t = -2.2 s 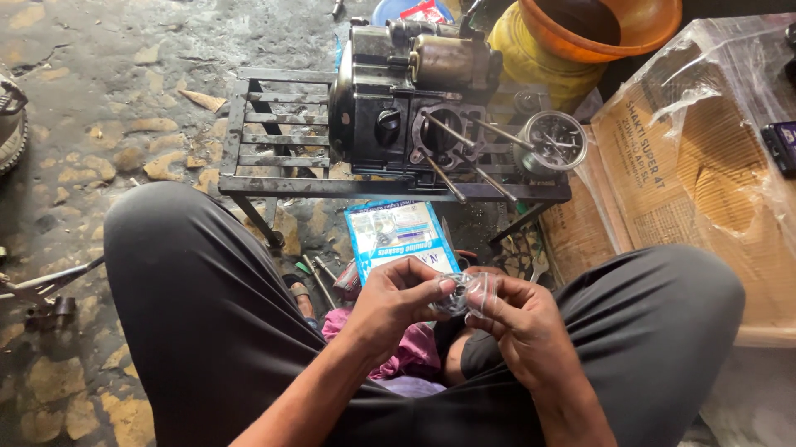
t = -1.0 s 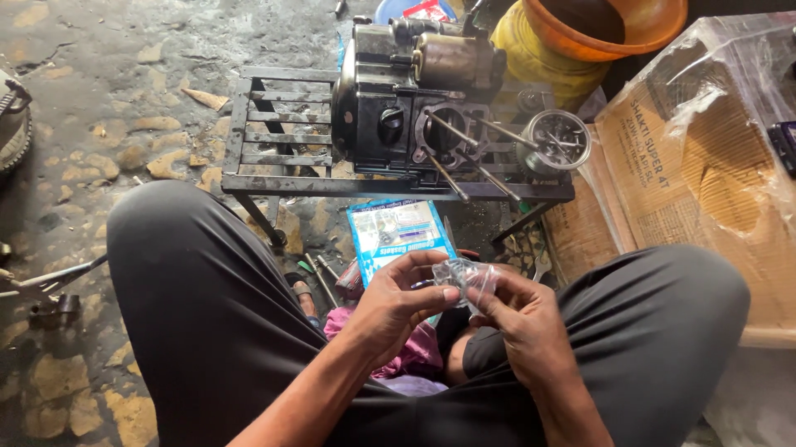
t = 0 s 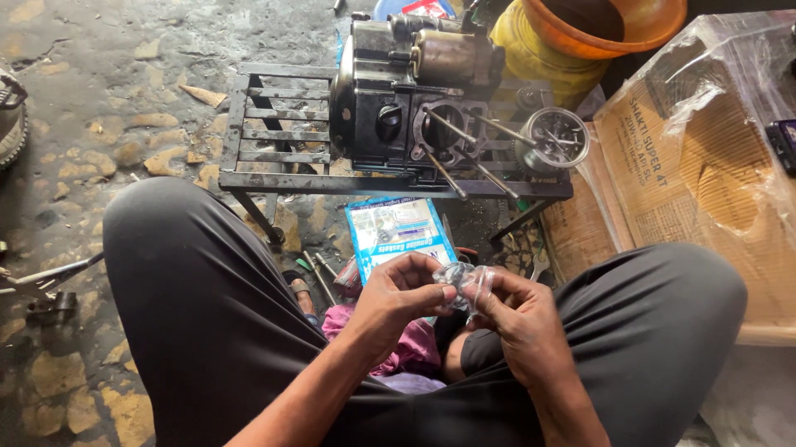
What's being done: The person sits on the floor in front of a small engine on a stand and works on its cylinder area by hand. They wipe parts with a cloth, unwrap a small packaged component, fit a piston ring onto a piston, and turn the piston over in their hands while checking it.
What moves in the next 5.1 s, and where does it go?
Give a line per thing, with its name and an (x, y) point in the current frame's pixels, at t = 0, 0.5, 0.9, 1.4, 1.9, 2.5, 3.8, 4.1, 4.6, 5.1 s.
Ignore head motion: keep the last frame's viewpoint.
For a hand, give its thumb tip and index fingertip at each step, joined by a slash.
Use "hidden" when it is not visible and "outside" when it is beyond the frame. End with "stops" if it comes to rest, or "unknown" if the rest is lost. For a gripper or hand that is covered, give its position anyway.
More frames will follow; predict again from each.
small clear plastic bag of O-rings: (463, 284) (463, 286) (466, 291) (462, 294) (461, 293) (445, 281) (421, 325) (421, 326) (410, 305) (417, 302)
left hand: (447, 289)/(445, 275) (455, 296)/(449, 288) (452, 290)/(441, 295) (442, 281)/(437, 288) (446, 290)/(447, 285) (425, 264)/(421, 266) (444, 282)/(452, 285) (444, 284)/(452, 289) (418, 262)/(424, 270) (416, 259)/(420, 265)
right hand: (470, 289)/(462, 283) (471, 289)/(459, 285) (477, 288)/(467, 283) (470, 292)/(462, 284) (466, 297)/(460, 285) (474, 297)/(468, 300) (464, 288)/(455, 278) (461, 293)/(454, 281) (429, 317)/(431, 311) (426, 313)/(429, 319)

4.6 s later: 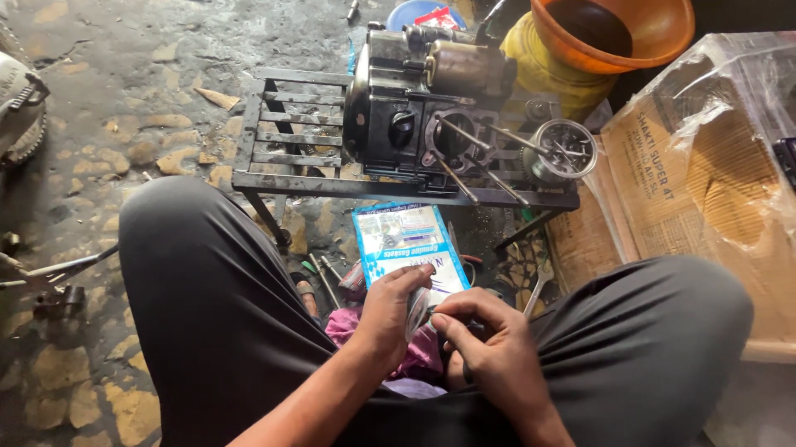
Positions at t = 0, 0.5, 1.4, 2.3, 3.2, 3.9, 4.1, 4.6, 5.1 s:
small clear plastic bag of O-rings: (418, 310) (425, 308) (430, 316) (417, 293) (420, 297) stops
left hand: (427, 267)/(433, 275) (426, 264)/(429, 271) (432, 274)/(448, 283) (412, 265)/(423, 275) (417, 268)/(427, 277) (418, 271)/(426, 280) stops
right hand: (437, 322)/(440, 317) (434, 318)/(436, 325) (472, 270)/(467, 268) (466, 167)/(471, 169) (466, 164)/(469, 164) (472, 171)/(476, 176) (470, 171)/(475, 174) (464, 166)/(477, 175) (462, 172)/(477, 175)

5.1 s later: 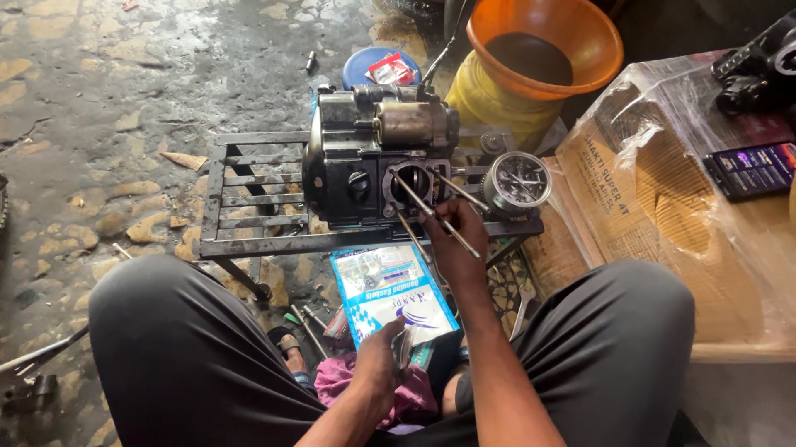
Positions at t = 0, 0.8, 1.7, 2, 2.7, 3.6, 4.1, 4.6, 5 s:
small clear plastic bag of O-rings: (403, 346) (405, 349) (395, 323) (401, 309) (404, 301) (395, 323) (393, 307) (394, 316) (374, 318)
left hand: (399, 321)/(408, 329) (399, 323)/(411, 327) (385, 307)/(386, 306) (388, 305)/(387, 297) (389, 310)/(389, 295) (389, 309)/(393, 305) (377, 299)/(382, 292) (399, 315)/(400, 310) (379, 311)/(378, 309)
right hand: (423, 217)/(438, 218) (426, 214)/(436, 213) (410, 261)/(412, 261) (410, 287)/(410, 295) (421, 282)/(420, 278) (405, 312)/(407, 308) (415, 312)/(413, 305) (405, 315)/(413, 311) (389, 317)/(394, 314)

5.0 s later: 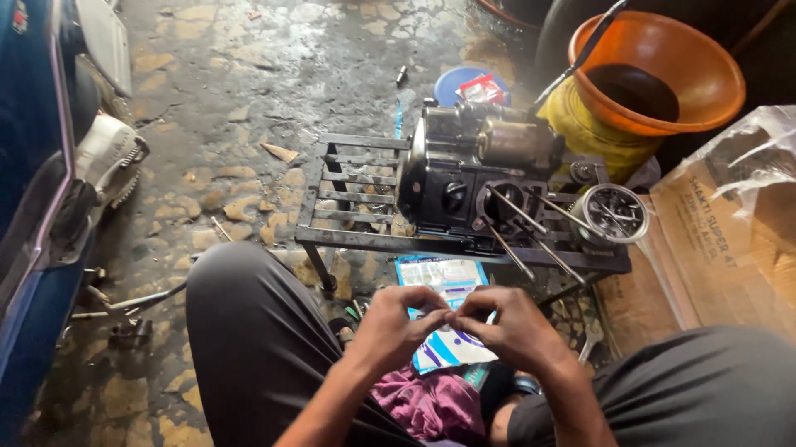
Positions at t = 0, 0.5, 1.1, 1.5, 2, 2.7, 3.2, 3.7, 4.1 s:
small clear plastic bag of O-rings: (442, 317) (338, 177) (336, 193) (354, 164) (336, 197) (340, 201) (345, 197) (339, 204) (339, 204)
left hand: (449, 311)/(446, 308) (339, 179)/(331, 177) (317, 199)/(313, 192) (329, 167)/(330, 165) (316, 193)/(313, 198) (313, 188)/(304, 188) (314, 192)/(301, 190) (313, 183)/(288, 175) (470, 237)/(429, 175)
right hand: (456, 319)/(460, 317) (440, 323)/(440, 304) (443, 331)/(443, 307) (440, 333)/(443, 310) (438, 336)/(440, 312) (509, 239)/(513, 244) (508, 226)/(518, 239) stops

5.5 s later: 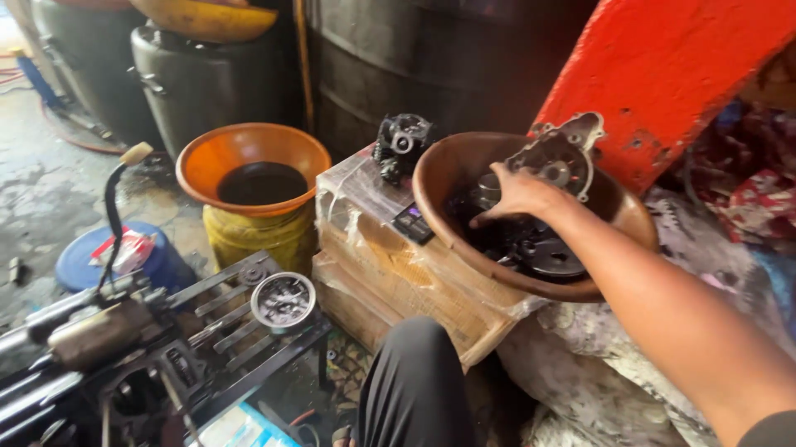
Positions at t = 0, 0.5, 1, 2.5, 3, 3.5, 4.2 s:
black finned cylinder block: (498, 192) (487, 192) (473, 254) outside outside outside outside
right hand: (477, 225)/(499, 162) (478, 226)/(496, 166) (475, 401)/(470, 340) outside outside outside outside

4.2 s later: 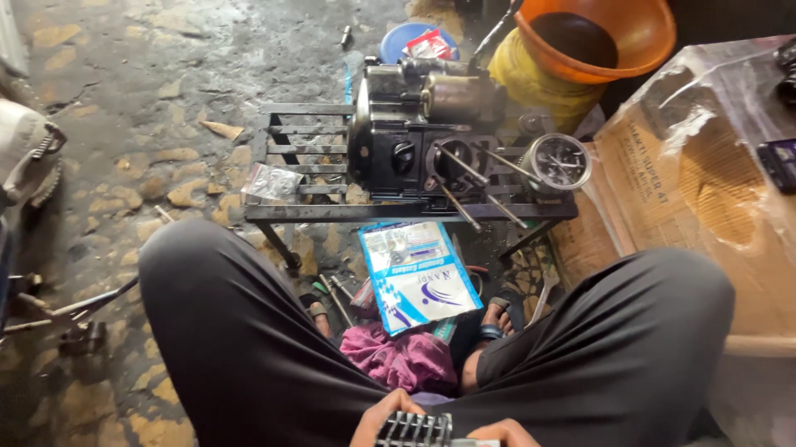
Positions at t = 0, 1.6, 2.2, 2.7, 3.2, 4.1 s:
black finned cylinder block: (414, 431) (415, 423) (451, 230) (380, 142) (358, 179) (307, 112)
silver piston: (485, 443) (473, 443) (456, 275) (426, 261) (439, 277) (411, 314)
left hand: (415, 417)/(413, 421) (409, 407)/(408, 411) (326, 242)/(373, 212) (348, 251)/(376, 200) (339, 266)/(351, 230) (297, 84)/(304, 97)
right hand: (474, 443)/(478, 437) (485, 445)/outside (456, 284)/(453, 295) (418, 263)/(415, 269) (443, 279)/(425, 275) (417, 319)/(416, 313)

